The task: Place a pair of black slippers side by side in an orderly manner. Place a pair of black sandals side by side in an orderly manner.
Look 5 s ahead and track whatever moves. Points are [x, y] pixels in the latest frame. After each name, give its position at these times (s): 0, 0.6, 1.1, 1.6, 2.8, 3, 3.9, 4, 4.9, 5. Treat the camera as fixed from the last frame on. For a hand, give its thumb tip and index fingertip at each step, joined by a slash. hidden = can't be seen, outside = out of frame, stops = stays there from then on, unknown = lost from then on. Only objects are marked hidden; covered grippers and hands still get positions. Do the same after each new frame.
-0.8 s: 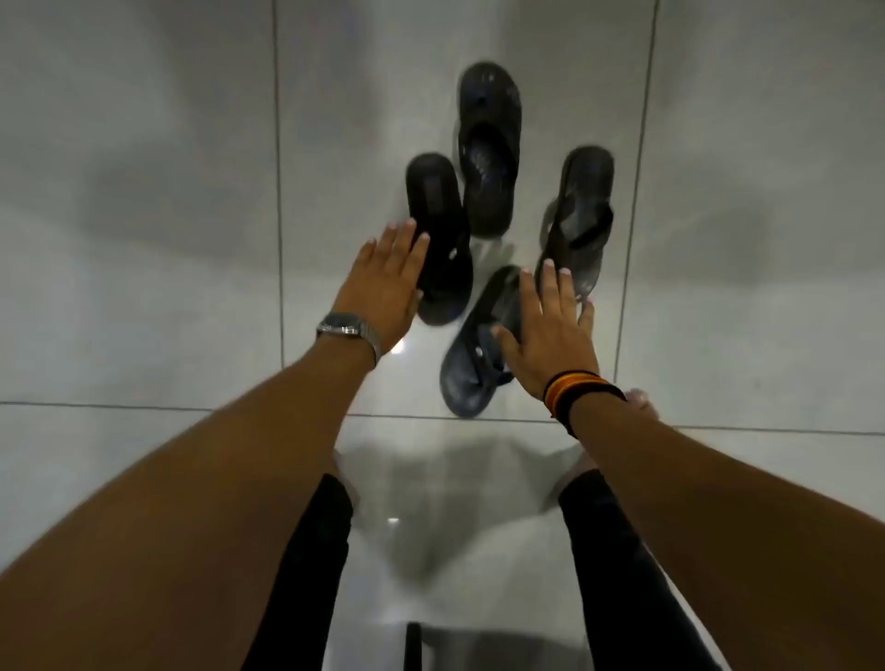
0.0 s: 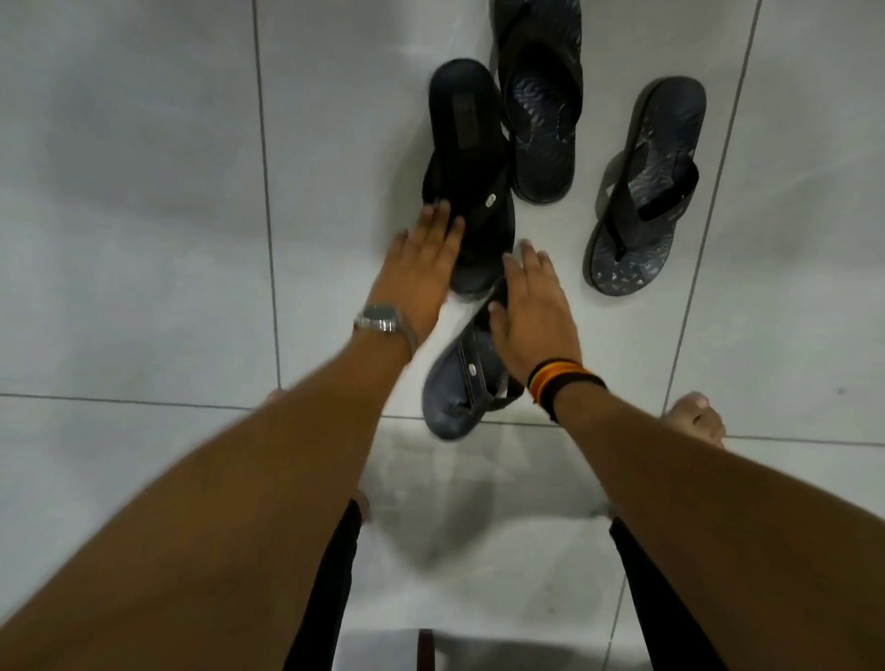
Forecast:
black sandal with metal stud: [470, 177] [448, 184] [459, 223] [437, 190] [380, 155] stops
black sandal with metal stud: [472, 364] [418, 375] [357, 247] [335, 182] [425, 142] stops
black patterned flip-flop: [539, 86] [539, 86] [539, 86] [539, 86] [538, 89] [576, 132] [620, 170] [630, 176] [757, 182] [754, 184]
black patterned flip-flop: [647, 187] [647, 187] [647, 187] [647, 187] [655, 202] [661, 219] [709, 174] [716, 178] [847, 178] [856, 178]
left hand: [439, 287]/[454, 215] [399, 420]/[425, 381] [379, 328]/[365, 226] [338, 269]/[344, 159] [531, 143]/[571, 42] [597, 189]/[564, 89] [613, 244]/[638, 160] [626, 246]/[648, 164] [751, 243]/[788, 163] [731, 243]/[776, 155]
right hand: [498, 307]/[511, 255] [432, 241]/[425, 175] [452, 290]/[439, 222] [416, 249]/[414, 175] [628, 271]/[654, 222] [630, 271]/[656, 230] [699, 234]/[700, 182] [712, 237]/[711, 184] [838, 233]/[839, 189] [845, 236]/[858, 176]

